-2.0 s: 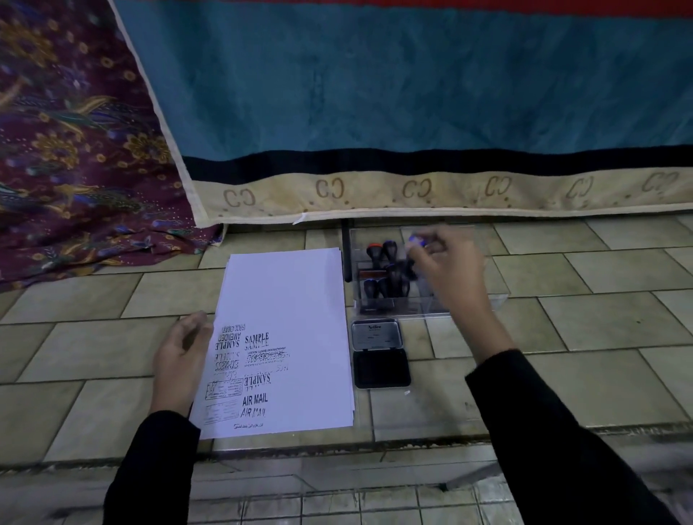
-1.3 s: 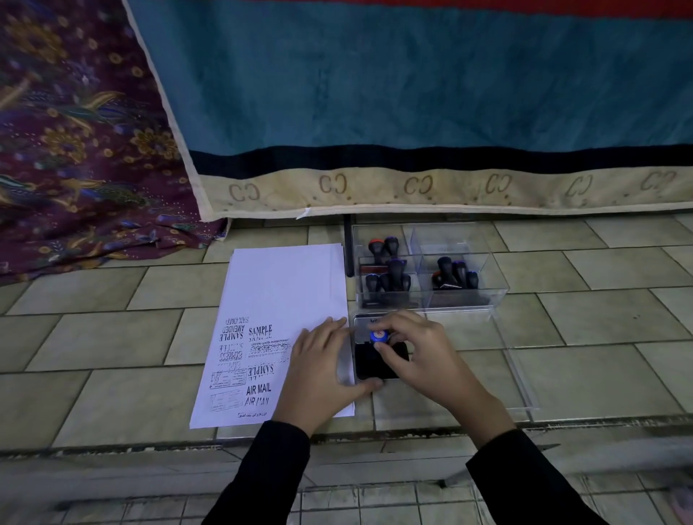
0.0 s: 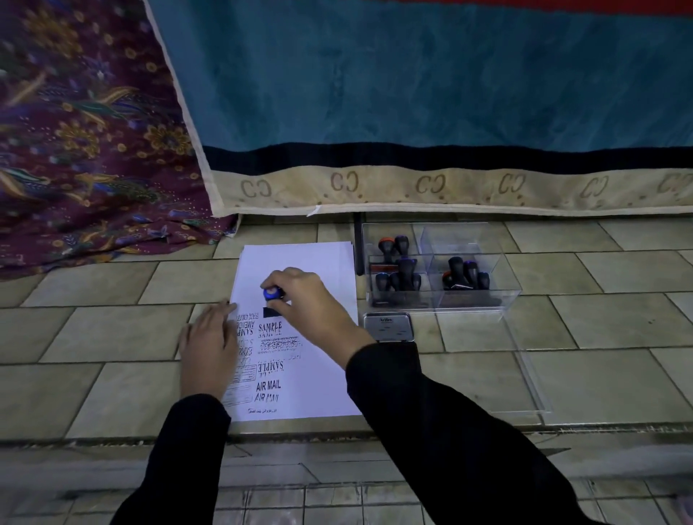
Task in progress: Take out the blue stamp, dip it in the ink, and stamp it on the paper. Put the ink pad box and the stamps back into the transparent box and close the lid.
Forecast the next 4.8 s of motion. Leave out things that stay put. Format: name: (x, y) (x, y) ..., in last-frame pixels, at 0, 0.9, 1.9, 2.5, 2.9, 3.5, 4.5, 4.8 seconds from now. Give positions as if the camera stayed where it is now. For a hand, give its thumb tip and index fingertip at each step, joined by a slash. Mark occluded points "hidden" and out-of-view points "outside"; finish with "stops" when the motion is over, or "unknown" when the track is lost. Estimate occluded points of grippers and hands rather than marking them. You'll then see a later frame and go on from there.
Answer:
blue-topped rubber stamp: (273, 302) (308, 283) (426, 228) (393, 241) (400, 244) stops
Artline ink pad: (390, 339) (390, 339) (390, 339) (390, 339) (390, 339) (390, 339) (399, 362) (398, 367)
left hand: (228, 325)/(235, 308) (228, 321)/(231, 303) (383, 358)/(370, 326) (383, 355)/(370, 322) (384, 355)/(370, 323) (367, 340)/(364, 318) (375, 333)/(375, 329) (379, 364)/(371, 355)
right hand: (274, 297)/(266, 285) (311, 280)/(310, 266) (425, 217)/(429, 207) (397, 232)/(399, 229) (409, 232)/(410, 237) (412, 315)/(412, 307) (418, 339)/(417, 332) (418, 370)/(419, 367)

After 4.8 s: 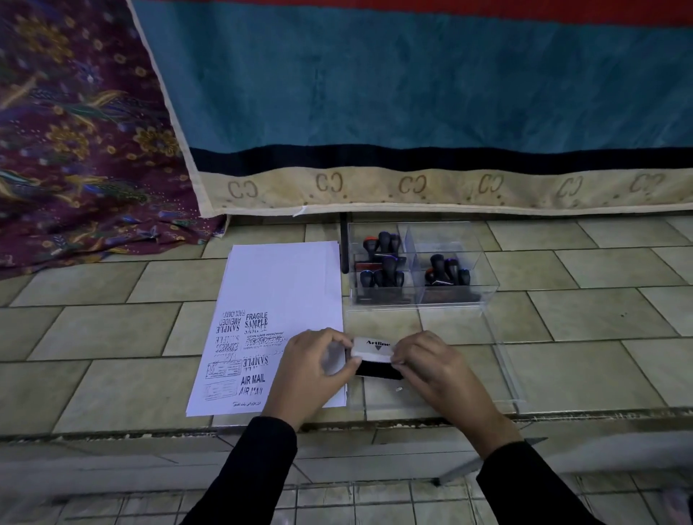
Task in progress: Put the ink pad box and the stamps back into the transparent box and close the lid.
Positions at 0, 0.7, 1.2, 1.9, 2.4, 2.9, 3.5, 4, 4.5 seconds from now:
Artline ink pad: (376, 358) (375, 347) (376, 339) (432, 225) (429, 234) (431, 245) (435, 250) stops
left hand: (360, 357)/(351, 349) (374, 354)/(364, 331) (339, 315)/(349, 303) (339, 324)/(347, 312) (339, 323)/(347, 312) (340, 324)/(346, 313) (341, 319)/(347, 307) (351, 316)/(350, 315) (344, 335)/(339, 343)
right hand: (396, 362)/(397, 359) (376, 352)/(375, 333) (378, 351)/(369, 317) (433, 242)/(431, 216) (432, 247)/(428, 227) (442, 258)/(432, 241) (437, 241)/(439, 235) (494, 329)/(510, 318) (508, 344)/(508, 338)

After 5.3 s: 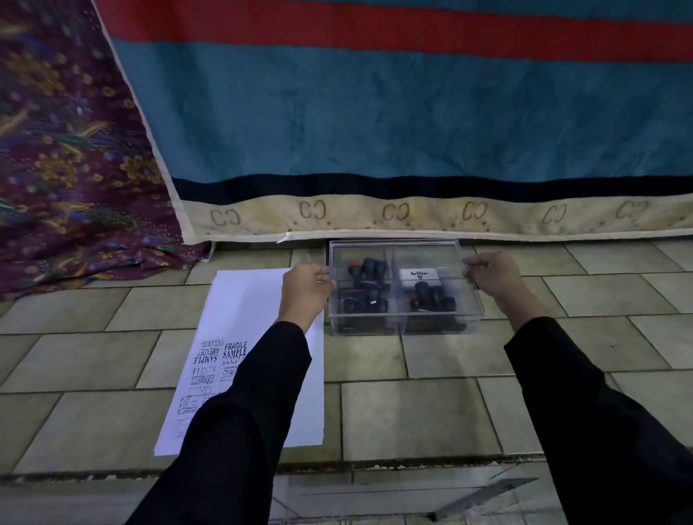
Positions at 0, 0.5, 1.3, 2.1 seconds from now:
transparent box lid: (404, 279) (404, 281) (406, 282) (405, 314)
transparent compartment box with stamps: (404, 292) (404, 292) (406, 294) (405, 327)
left hand: (331, 282)/(325, 270) (335, 286)/(327, 271) (335, 288)/(334, 282) (330, 317)/(329, 310)
right hand: (465, 270)/(464, 266) (463, 273)/(462, 267) (468, 278)/(460, 264) (483, 316)/(476, 306)

